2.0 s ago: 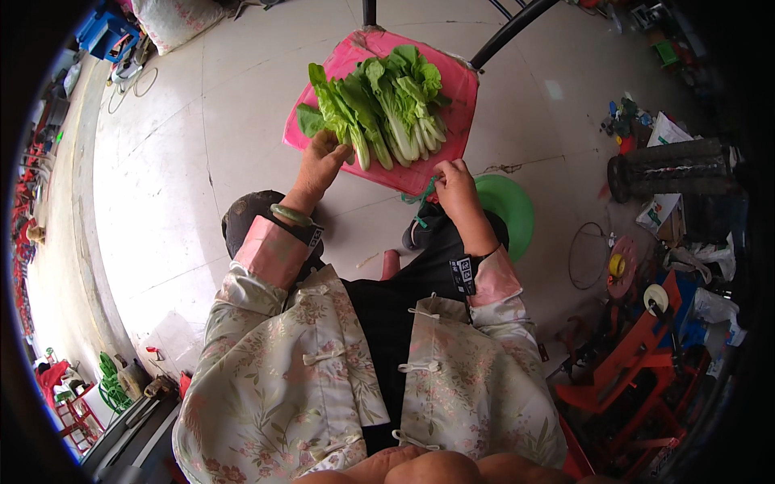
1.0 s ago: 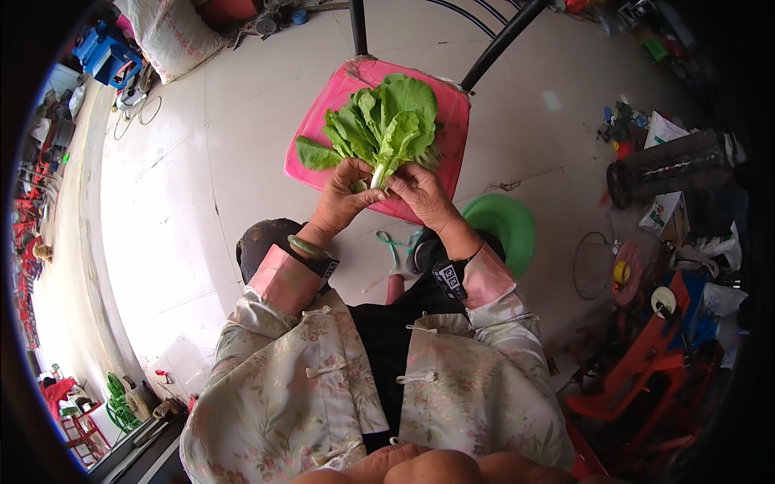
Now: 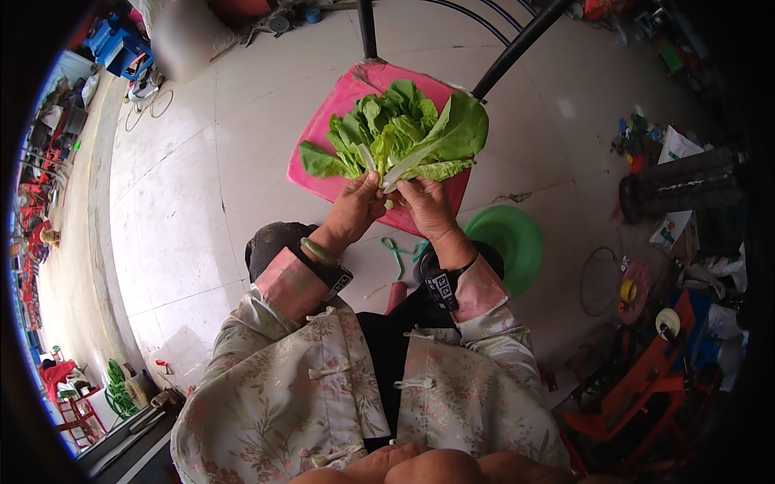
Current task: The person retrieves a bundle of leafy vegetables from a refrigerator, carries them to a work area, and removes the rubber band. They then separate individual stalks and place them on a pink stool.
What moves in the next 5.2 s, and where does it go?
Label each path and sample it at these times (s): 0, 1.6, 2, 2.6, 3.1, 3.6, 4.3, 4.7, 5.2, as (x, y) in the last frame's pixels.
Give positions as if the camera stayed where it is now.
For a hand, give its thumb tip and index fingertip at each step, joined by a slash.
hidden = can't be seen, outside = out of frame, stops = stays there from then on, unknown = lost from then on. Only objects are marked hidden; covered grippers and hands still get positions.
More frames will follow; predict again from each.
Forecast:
light green bok choy stalk: (430, 145) (424, 148) (427, 160) (424, 168) (522, 249) hidden hidden hidden hidden
slender bok choy stalk: (344, 152) (344, 152) (344, 152) (344, 152) (344, 152) (347, 162) (387, 138) (367, 143) (382, 135)
left hand: (372, 171)/(383, 183) (384, 204)/(386, 215) (368, 175)/(379, 182) (375, 182)/(388, 183) (345, 191)/(351, 183) (371, 194)/(363, 191) (380, 192)/(382, 190) (370, 185)/(383, 184) (378, 188)/(381, 186)
right hand: (400, 181)/(392, 171) (392, 200)/(391, 198) (399, 210)/(404, 199) (419, 206)/(427, 196) (521, 262)/(532, 254) (395, 191)/(393, 183) (382, 184)/(384, 173) (391, 179)/(390, 176) (389, 181)/(386, 179)

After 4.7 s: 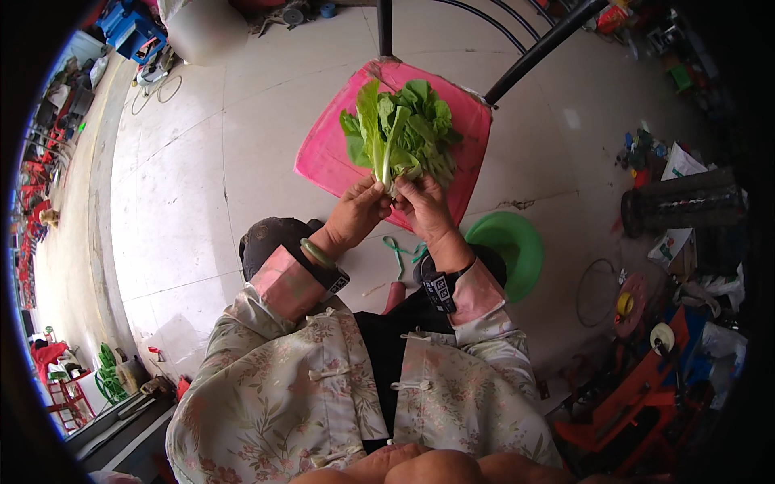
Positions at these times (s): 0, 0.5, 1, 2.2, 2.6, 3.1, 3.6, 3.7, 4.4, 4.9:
slender bok choy stalk: (383, 139) (399, 131) (395, 142) (401, 137) (395, 145) (407, 154) (546, 197) (559, 206) hidden hidden
left hand: (379, 182)/(392, 182) (387, 185)/(390, 183) (380, 178)/(394, 179) (387, 184)/(401, 191) (376, 185)/(386, 199) (388, 188)/(390, 198) (339, 160)/(342, 170) (319, 152)/(322, 163) (304, 144)/(308, 147) (309, 142)/(313, 146)
right hand: (401, 178)/(400, 175) (398, 179)/(396, 177) (399, 179)/(397, 171) (402, 180)/(398, 180) (411, 174)/(408, 183) (396, 182)/(388, 175) (528, 222)/(523, 214) (546, 238)/(544, 229) (525, 244)/(529, 238) (334, 311)/(322, 272)

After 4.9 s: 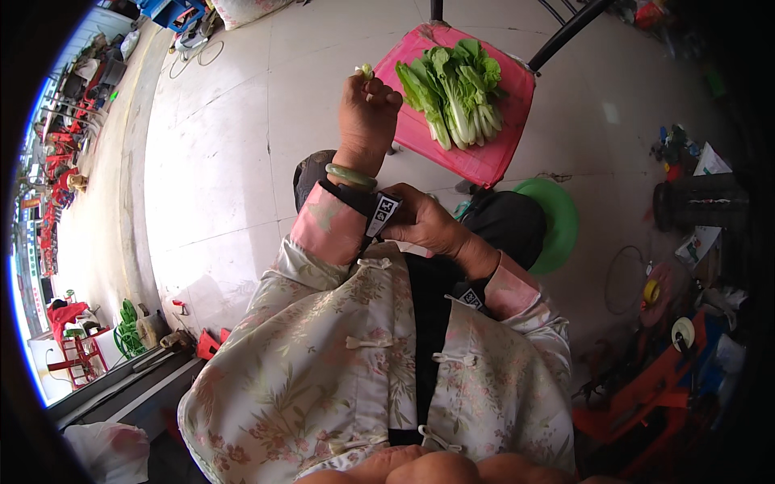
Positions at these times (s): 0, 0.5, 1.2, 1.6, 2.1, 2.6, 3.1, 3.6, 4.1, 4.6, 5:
large bok choy stalk: (453, 99) (453, 99) (453, 99) (452, 96) (451, 86) (479, 75) (465, 73) (431, 65) (436, 78) (428, 66) (407, 73)
left hand: (373, 75)/(377, 79) (429, 102)/(417, 102) (403, 92)/(409, 97) (404, 105)/(414, 110) (428, 125)/(436, 123) (449, 121)/(453, 120) (452, 124)/(455, 131) (439, 114)/(451, 129) (436, 115)/(449, 122) (443, 128)/(445, 128) (417, 110)/(427, 117)
right hand: (383, 235)/(374, 198) (384, 227)/(380, 203) (475, 145)/(477, 141) (460, 134)/(468, 125) (482, 121)/(478, 111) (459, 114)/(459, 99) (456, 123)/(458, 109) (470, 120)/(464, 111) (464, 114)/(459, 111) (449, 118)/(452, 112) (452, 112)/(445, 111)

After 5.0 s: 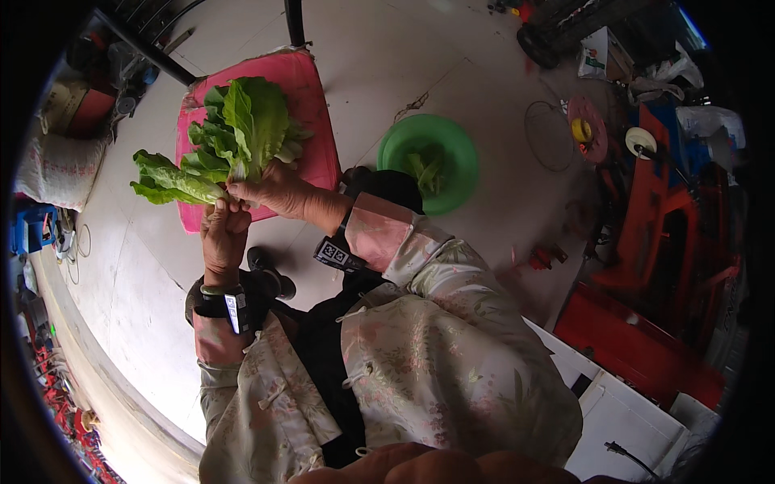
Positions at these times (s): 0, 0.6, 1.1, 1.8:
large bok choy stalk: (182, 181) (172, 168) (204, 139) (222, 139)
left hand: (217, 198)/(230, 195) (225, 195)/(227, 186) (237, 193)/(245, 177) (241, 199)/(253, 198)
right hand: (231, 186)/(230, 186) (407, 146)/(404, 124) (387, 144)/(388, 135) (250, 199)/(244, 182)

